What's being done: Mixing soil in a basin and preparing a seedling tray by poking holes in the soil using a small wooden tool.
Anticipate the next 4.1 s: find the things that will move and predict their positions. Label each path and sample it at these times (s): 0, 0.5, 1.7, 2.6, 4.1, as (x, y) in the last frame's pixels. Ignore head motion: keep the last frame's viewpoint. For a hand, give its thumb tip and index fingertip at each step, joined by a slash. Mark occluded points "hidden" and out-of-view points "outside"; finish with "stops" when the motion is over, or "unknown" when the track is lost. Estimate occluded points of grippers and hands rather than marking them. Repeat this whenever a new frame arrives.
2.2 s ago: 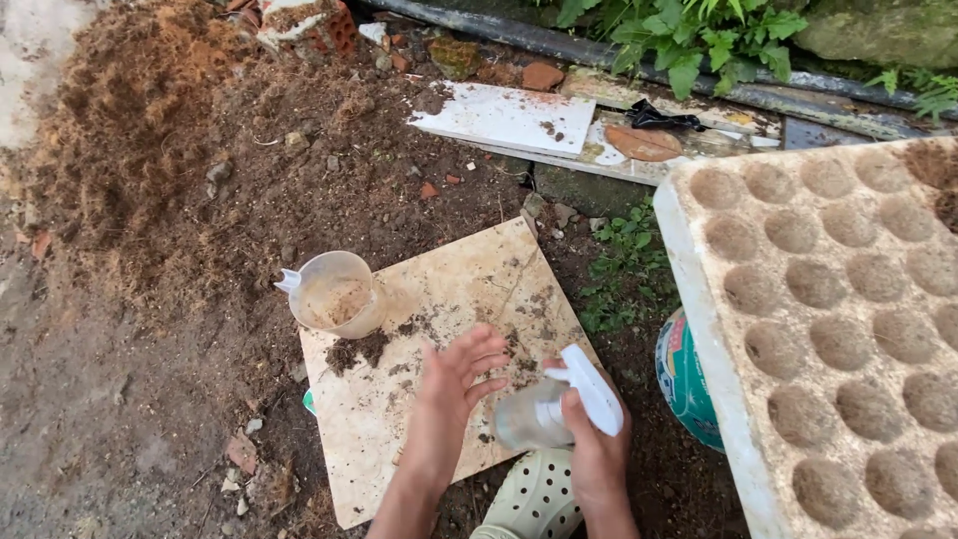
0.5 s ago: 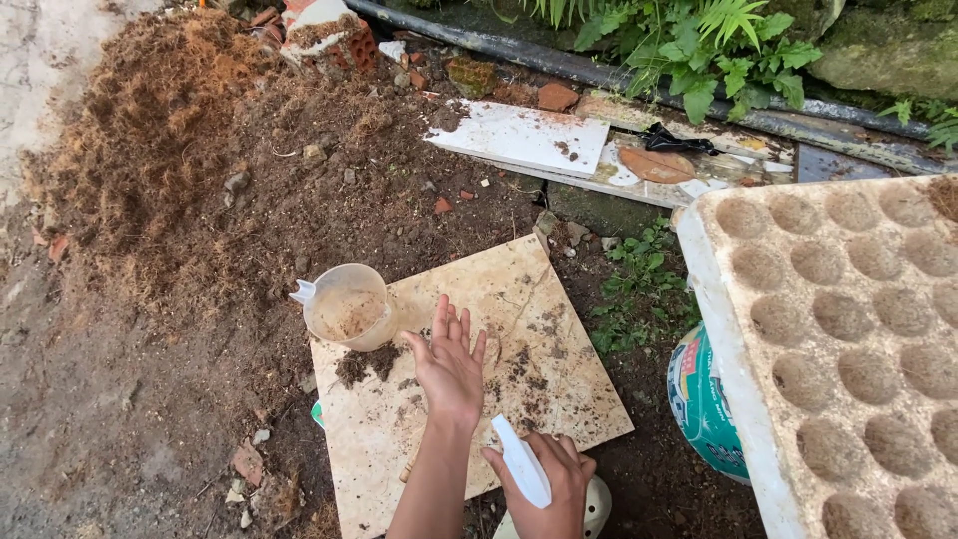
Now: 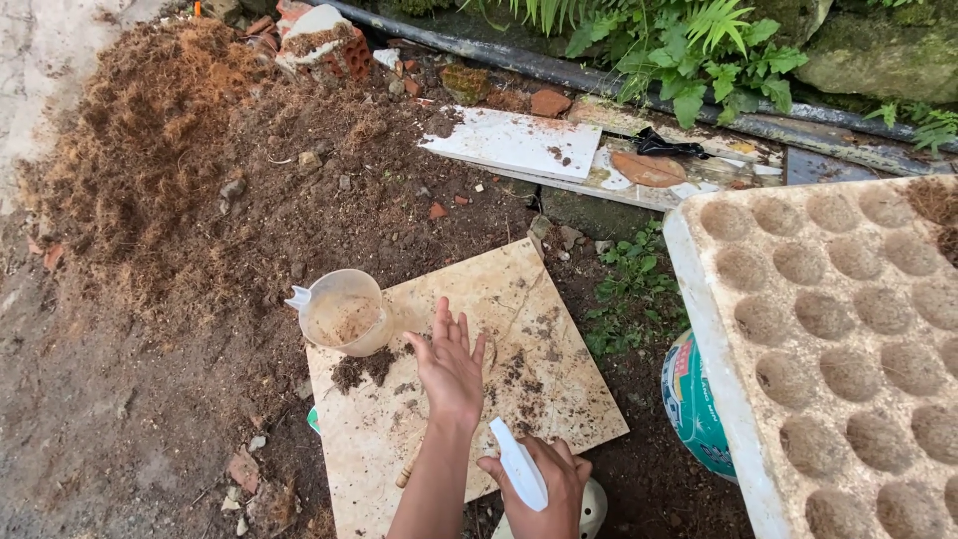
left hand: (405, 332)/(444, 294) (405, 332)/(441, 294) (397, 340)/(438, 298) (431, 354)/(473, 320) (479, 384)/(496, 366)
right hand: (475, 469)/(501, 462) (476, 468)/(499, 454) (481, 462)/(506, 447) (475, 466)/(497, 440) (477, 474)/(493, 448)

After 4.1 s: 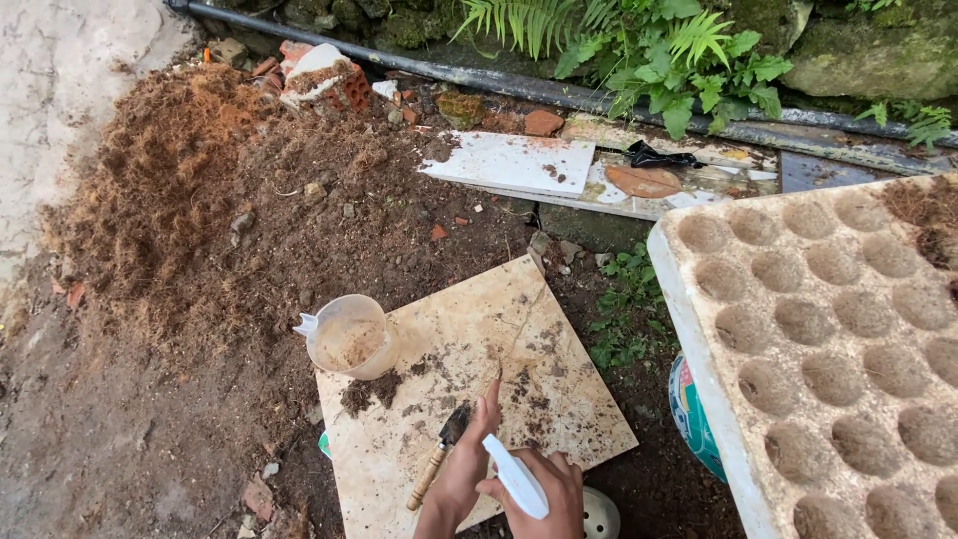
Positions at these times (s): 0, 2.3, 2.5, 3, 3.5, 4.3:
clear spray bottle with white trigger: (521, 484) hidden outside outside hidden hidden
mini trowel with wooden handle: (436, 460) (448, 449) (442, 430) (545, 469) hidden hidden
left hand: (480, 400)/(499, 380) (439, 444)/(447, 453) (426, 422)/(436, 420) (460, 277)/(494, 280) unknown

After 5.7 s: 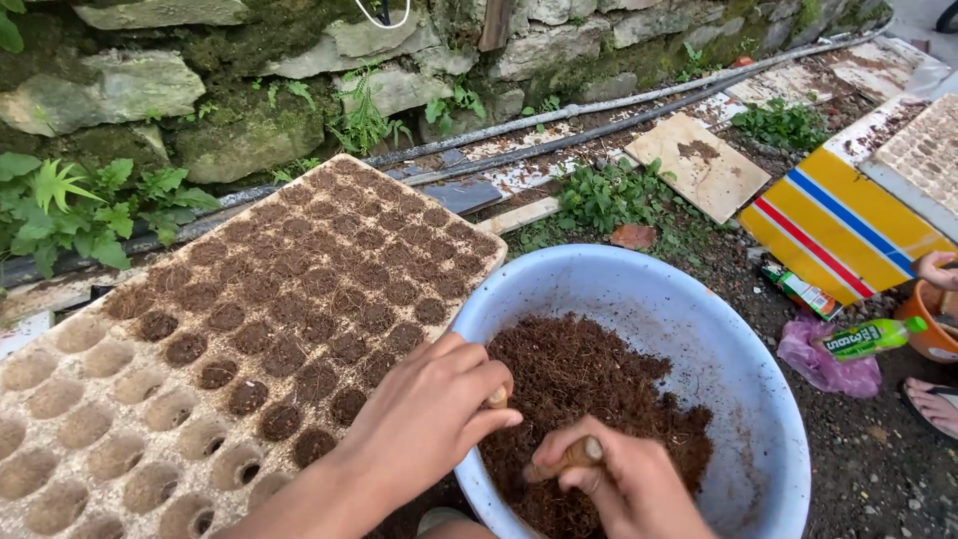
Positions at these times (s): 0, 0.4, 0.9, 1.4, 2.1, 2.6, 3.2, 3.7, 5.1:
mini trowel with wooden handle: (551, 464) (577, 443) (540, 393) (562, 377) (694, 372) (553, 331) (618, 315) (544, 316) (627, 428)
mini rake with wooden handle: (497, 395) (472, 437) (491, 482) (512, 485) (507, 481) (513, 479) (509, 476) (506, 471) (505, 459)
left hand: (503, 417)/(496, 401) (482, 460)/(457, 440) (509, 483)/(484, 467) (504, 503)/(511, 485) (518, 499)/(515, 475) (513, 482)/(516, 470) (521, 489)/(509, 464) (519, 489)/(505, 468) (502, 480)/(508, 463)
right hand: (575, 459)/(569, 455) (585, 451)/(576, 446) (564, 385)/(547, 383) (578, 372)/(560, 364) (709, 363)/(694, 358) (570, 324)/(553, 325) (629, 294)/(624, 295) (545, 294)/(545, 295) (631, 412)/(629, 404)

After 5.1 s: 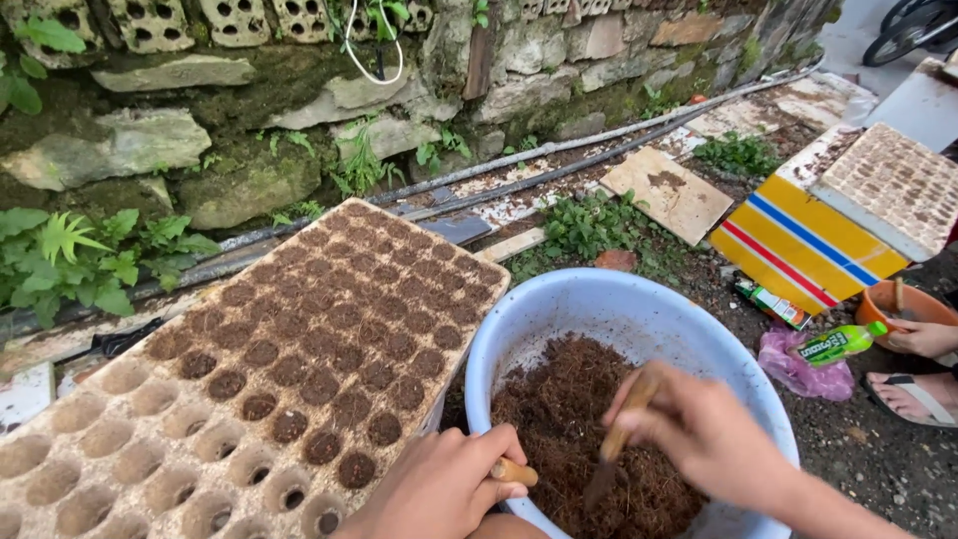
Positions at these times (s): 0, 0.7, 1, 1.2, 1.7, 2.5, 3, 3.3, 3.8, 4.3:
mini trowel with wooden handle: (618, 437) (613, 409) (623, 355) (633, 295) (602, 372) (541, 329) (586, 379) (653, 431) (617, 328) (534, 376)
left hand: (508, 492)/(513, 476) (508, 486)/(507, 474) (506, 491)/(508, 478) (507, 491)/(509, 478) (514, 498)/(509, 482) (524, 488)/(512, 475) stops
right hand: (621, 422)/(618, 416) (605, 428)/(612, 408) (631, 345)/(636, 337) (636, 286)/(645, 282) (608, 376)/(598, 369) (549, 319)/(542, 315) (599, 362)/(588, 366) (661, 429)/(653, 423) (624, 316)/(618, 319) (539, 355)/(530, 361)

